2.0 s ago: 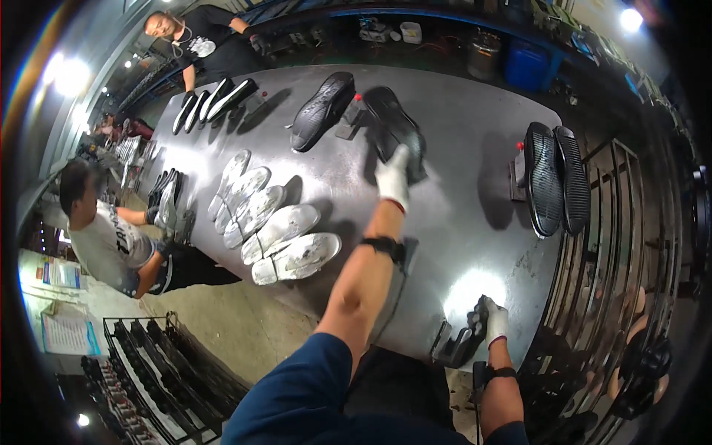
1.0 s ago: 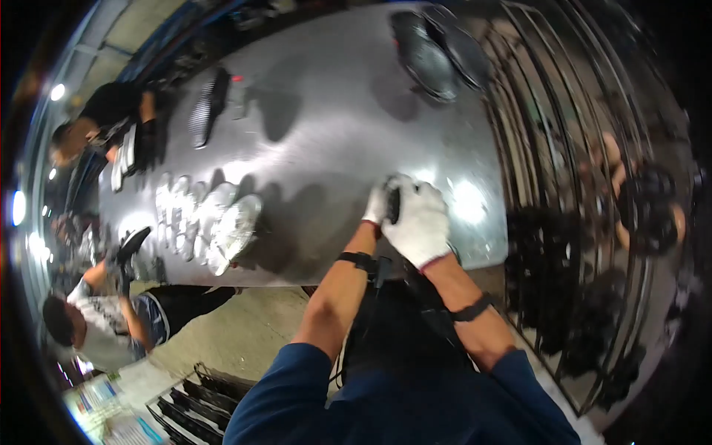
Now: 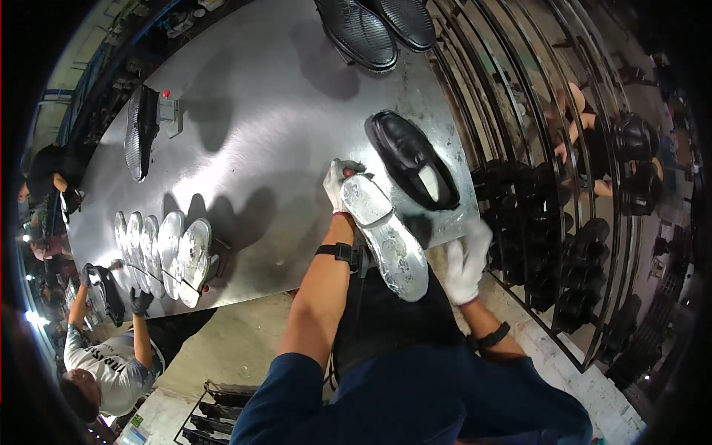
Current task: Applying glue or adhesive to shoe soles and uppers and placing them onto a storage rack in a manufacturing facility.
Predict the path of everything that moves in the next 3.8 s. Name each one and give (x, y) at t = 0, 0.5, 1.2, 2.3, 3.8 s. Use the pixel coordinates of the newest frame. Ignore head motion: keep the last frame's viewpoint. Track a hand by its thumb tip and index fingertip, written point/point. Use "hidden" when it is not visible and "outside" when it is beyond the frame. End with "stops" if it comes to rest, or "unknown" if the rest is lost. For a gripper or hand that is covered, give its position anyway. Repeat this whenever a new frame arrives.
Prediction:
black leather loafer: (140, 131) (140, 131) (140, 131) (385, 194) (411, 182)
silver metal shoe last: (385, 236) (353, 204) (220, 249) (242, 241) (242, 241)
left hand: (336, 158)/(352, 156) (353, 189)/(352, 177) (264, 246)/(270, 236) (331, 171)/(329, 162) (358, 180)/(362, 172)
right hand: (448, 242)/(467, 217) (400, 202)/(397, 179) (407, 181)/(402, 196) (407, 221)/(404, 191) (436, 246)/(446, 210)

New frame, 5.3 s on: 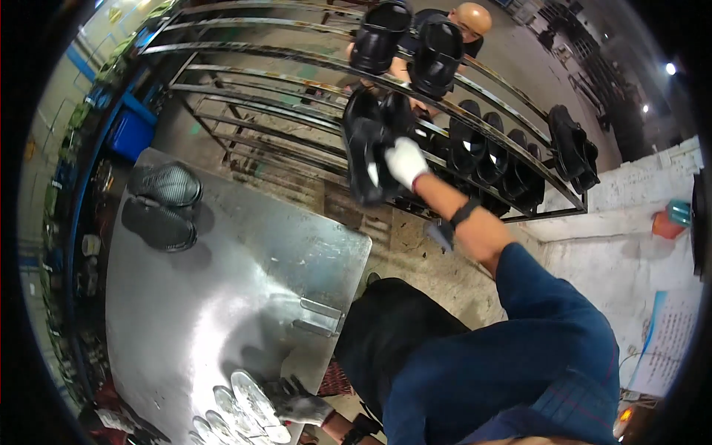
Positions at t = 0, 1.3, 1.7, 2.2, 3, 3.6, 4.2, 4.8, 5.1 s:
black leather loafer: (397, 120) (437, 129) (437, 129) hidden hidden hidden hidden hidden hidden
black leather loafer: (365, 145) (405, 123) (405, 123) hidden hidden hidden hidden hidden hidden
black leather loafer: (165, 184) (249, 267) (294, 326) (285, 306) (301, 333) (336, 248) (309, 254) stops
black leather loafer: (159, 225) (159, 225) (159, 225) (159, 225) (159, 225) (159, 225) (159, 225) (152, 239) (170, 245)
silver metal shoe last: hidden hidden hidden hidden hidden (346, 316) (245, 305) outside outside
left hand: (272, 411)/(267, 386) (253, 301)/(248, 298) (242, 286)/(260, 274) (290, 324)/(270, 316) (263, 309)/(254, 304) (261, 293)/(264, 285) (249, 292)/(250, 284) (163, 415)/(161, 410) (168, 289)/(166, 287)
right hand: (387, 150)/(391, 151) (274, 291)/(273, 277) (331, 347)/(325, 329) (289, 328)/(264, 282) (316, 342)/(288, 309) (361, 275)/(365, 237) (280, 273)/(276, 257) (171, 223)/(177, 227) (196, 239)/(201, 240)

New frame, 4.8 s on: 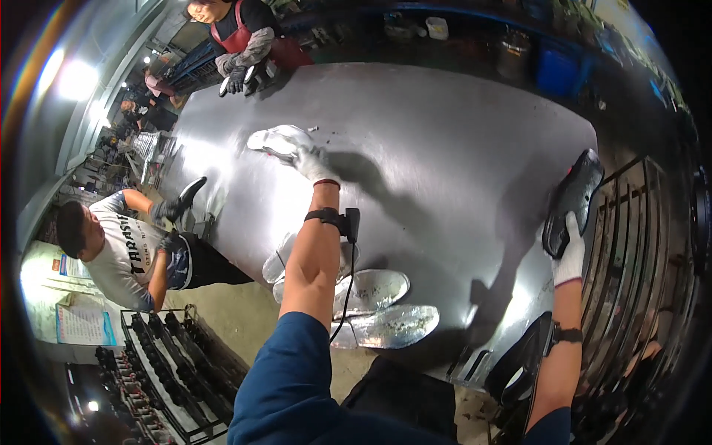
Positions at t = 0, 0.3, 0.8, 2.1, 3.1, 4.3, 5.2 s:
black leather loafer: (521, 362) (521, 362) (521, 362) (521, 362) (566, 326) hidden hidden
black leather loafer: (572, 202) (573, 238) (476, 353) (524, 364) (538, 327) hidden hidden
silver metal shoe last: hidden hidden hidden (483, 383) (386, 169) hidden hidden
left hand: (332, 144)/(337, 141) (513, 204)/(509, 194) (476, 274)/(482, 283) (488, 298)/(493, 301) (363, 162)/(379, 157) (401, 295)/(388, 268) (406, 278)/(400, 249)
right hand: (580, 222)/(570, 222) (570, 261)/(562, 258) (473, 388)/(512, 370) (500, 406)/(533, 398) (543, 340)/(544, 347) unknown

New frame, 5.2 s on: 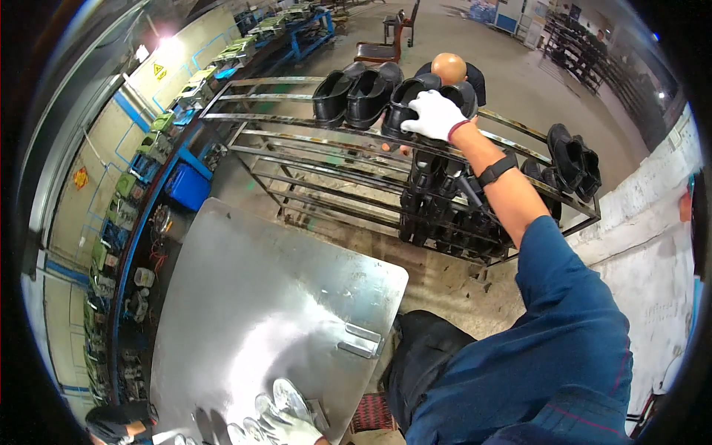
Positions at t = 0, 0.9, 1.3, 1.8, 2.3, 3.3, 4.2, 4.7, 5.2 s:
silver metal shoe last: (268, 412) (268, 412) (275, 426) (262, 438) outside outside hidden hidden hidden
silver metal shoe last: (291, 402) (291, 402) (296, 417) (288, 437) outside outside hidden hidden hidden
left hand: (277, 409)/(258, 411) (337, 424)/(335, 414) (313, 422)/(312, 412) outside/(302, 437) outside (516, 376)/(515, 378) (499, 326)/(495, 321) (634, 393)/(635, 395) unknown
right hand: (404, 127)/(412, 111) (262, 365)/(258, 351) (260, 389)/(254, 381) (259, 406)/(254, 400) outside (346, 417)/(313, 424) (400, 412)/(395, 408) (445, 415)/(439, 412) (435, 425)/(431, 423)

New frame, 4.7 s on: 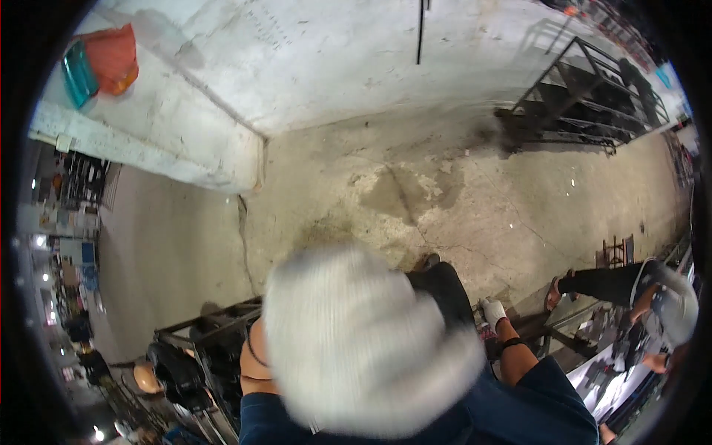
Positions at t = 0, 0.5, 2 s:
left hand: (424, 354)/(430, 331) (564, 261)/(557, 190) (268, 258)/(272, 261)
right hand: (477, 299)/(475, 307) (490, 286)/(489, 293) (301, 160)/(307, 161)

